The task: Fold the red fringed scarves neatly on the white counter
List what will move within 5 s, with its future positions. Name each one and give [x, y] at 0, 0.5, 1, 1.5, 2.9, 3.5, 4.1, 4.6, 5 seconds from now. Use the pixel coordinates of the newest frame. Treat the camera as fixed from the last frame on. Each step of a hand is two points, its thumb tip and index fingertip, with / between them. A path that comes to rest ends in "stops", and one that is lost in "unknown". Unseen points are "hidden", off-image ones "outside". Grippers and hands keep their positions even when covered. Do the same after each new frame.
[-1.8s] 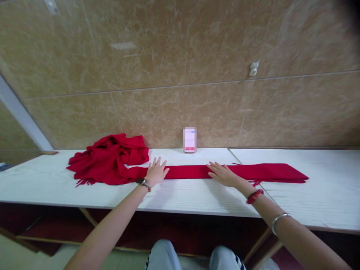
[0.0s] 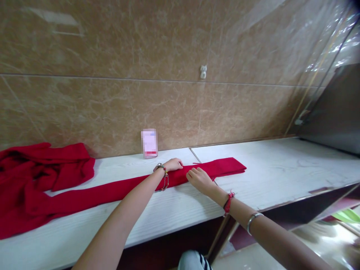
red fringed scarf: [175, 177] [181, 165] [217, 157] [184, 169] [179, 175] [181, 174] [181, 174] [181, 174] [178, 175]
left hand: [181, 168]/[183, 168] [188, 154]/[190, 153] [225, 141]/[228, 140] [233, 164]/[228, 152] [231, 172]/[227, 161] [228, 168]/[227, 162] [229, 170]/[228, 161] [226, 168]/[222, 159] [223, 170]/[216, 160]
right hand: [191, 177]/[189, 178] [197, 163]/[194, 161] [242, 150]/[234, 145] [245, 163]/[236, 158] [246, 170]/[231, 160] [234, 160]/[231, 155] [238, 160]/[234, 151] [229, 163]/[224, 158] [228, 161]/[223, 156]

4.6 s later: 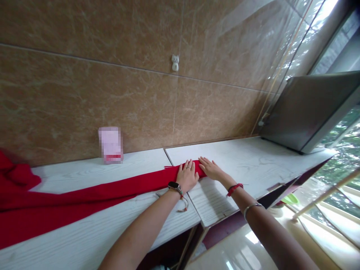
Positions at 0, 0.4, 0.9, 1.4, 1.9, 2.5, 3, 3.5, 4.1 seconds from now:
red fringed scarf: [149, 181] [145, 184] [125, 191] [105, 199] [94, 205] [94, 206] [101, 203] [101, 204] [112, 200]
left hand: [197, 173]/[194, 162] [193, 175]/[187, 164] [113, 185]/[119, 176] [83, 211]/[89, 206] [58, 223]/[77, 216] [85, 209]/[84, 209] [79, 218]/[90, 210] [62, 225]/[81, 221] [108, 210]/[116, 193]
right hand: [201, 166]/[196, 161] [200, 164]/[196, 159] [131, 181]/[130, 174] [116, 194]/[114, 184] [110, 204]/[101, 199] [106, 212]/[96, 208] [121, 205]/[109, 199] [133, 197]/[110, 202] [120, 211]/[112, 199]

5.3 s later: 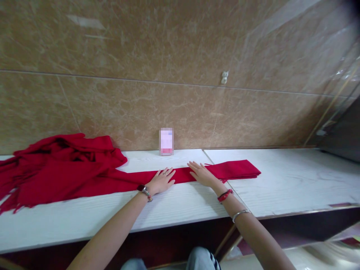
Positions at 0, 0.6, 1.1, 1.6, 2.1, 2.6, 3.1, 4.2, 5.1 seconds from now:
red fringed scarf: [182, 175] [185, 174] [187, 174] [190, 174] [176, 176] [175, 176] [175, 177] [178, 175] [180, 174]
left hand: [174, 181]/[176, 172] [174, 181]/[175, 171] [178, 181]/[181, 173] [178, 180]/[181, 174] [173, 176]/[174, 169] [171, 179]/[172, 171] [172, 180]/[170, 171] [171, 177]/[174, 171] [187, 169]/[184, 170]
right hand: [192, 173]/[187, 165] [223, 172]/[217, 166] [202, 176]/[197, 169] [248, 165]/[244, 162] [183, 176]/[180, 169] [180, 178]/[176, 170] [180, 180]/[176, 171] [188, 175]/[186, 176] [192, 175]/[190, 175]

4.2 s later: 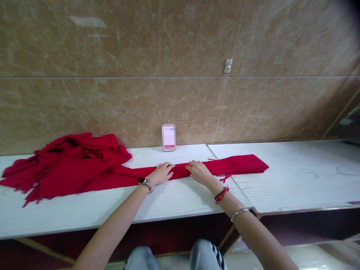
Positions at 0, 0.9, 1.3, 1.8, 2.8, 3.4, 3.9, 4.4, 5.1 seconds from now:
red fringed scarf: [180, 171] [182, 170] [184, 162] [226, 147] [194, 164] [189, 165] [191, 168] [194, 167] [189, 165]
left hand: [173, 172]/[176, 167] [189, 165]/[186, 166] [193, 154]/[189, 158] [246, 130]/[243, 134] [224, 166]/[233, 155] [229, 156]/[239, 151] [234, 168]/[240, 161] [232, 165]/[239, 159] unknown
right hand: [190, 171]/[188, 171] [193, 170]/[192, 171] [198, 162]/[195, 160] [259, 140]/[247, 135] [265, 154]/[259, 153] [267, 156]/[256, 153] [271, 162]/[258, 154] [267, 157]/[265, 156] [270, 162]/[264, 157]

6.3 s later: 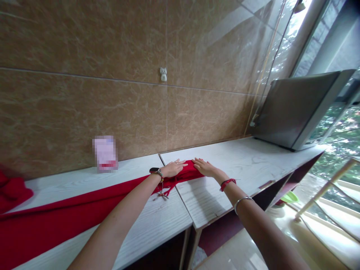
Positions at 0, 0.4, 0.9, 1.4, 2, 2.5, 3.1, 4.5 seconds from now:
red fringed scarf: [129, 190] [129, 191] [140, 195] [110, 205] [96, 212] [97, 213] [105, 208] [96, 200]
left hand: [183, 168]/[188, 165] [183, 169]/[189, 166] [161, 176]/[163, 167] [100, 211]/[109, 193] [66, 199]/[76, 195] [60, 215]/[76, 207] [85, 221]/[97, 198] outside
right hand: [195, 167]/[192, 161] [195, 167]/[191, 163] [175, 170]/[171, 164] [119, 194]/[117, 187] [125, 193]/[117, 189] [128, 195]/[120, 194] [125, 197]/[118, 194] [179, 183]/[176, 172]

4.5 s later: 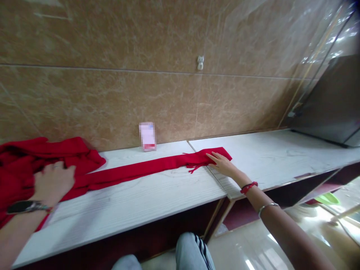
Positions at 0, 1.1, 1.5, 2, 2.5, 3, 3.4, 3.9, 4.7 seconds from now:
red fringed scarf: [149, 167] [173, 164] [173, 165] [172, 166] [173, 166] [173, 165] [171, 164] stops
left hand: [65, 177]/[68, 175] [162, 172]/[169, 169] [161, 170]/[166, 169] [159, 168]/[161, 168] [157, 168]/[162, 170] [156, 171]/[167, 168] [156, 169]/[166, 162] [160, 166]/[164, 166] [159, 170]/[159, 170]
right hand: [210, 163]/[206, 154] [200, 166]/[190, 163] [199, 166]/[191, 164] [200, 162]/[194, 161] [201, 164]/[195, 162] [196, 169]/[191, 164] [189, 165]/[182, 160] [191, 161]/[187, 161] [189, 162]/[188, 164]

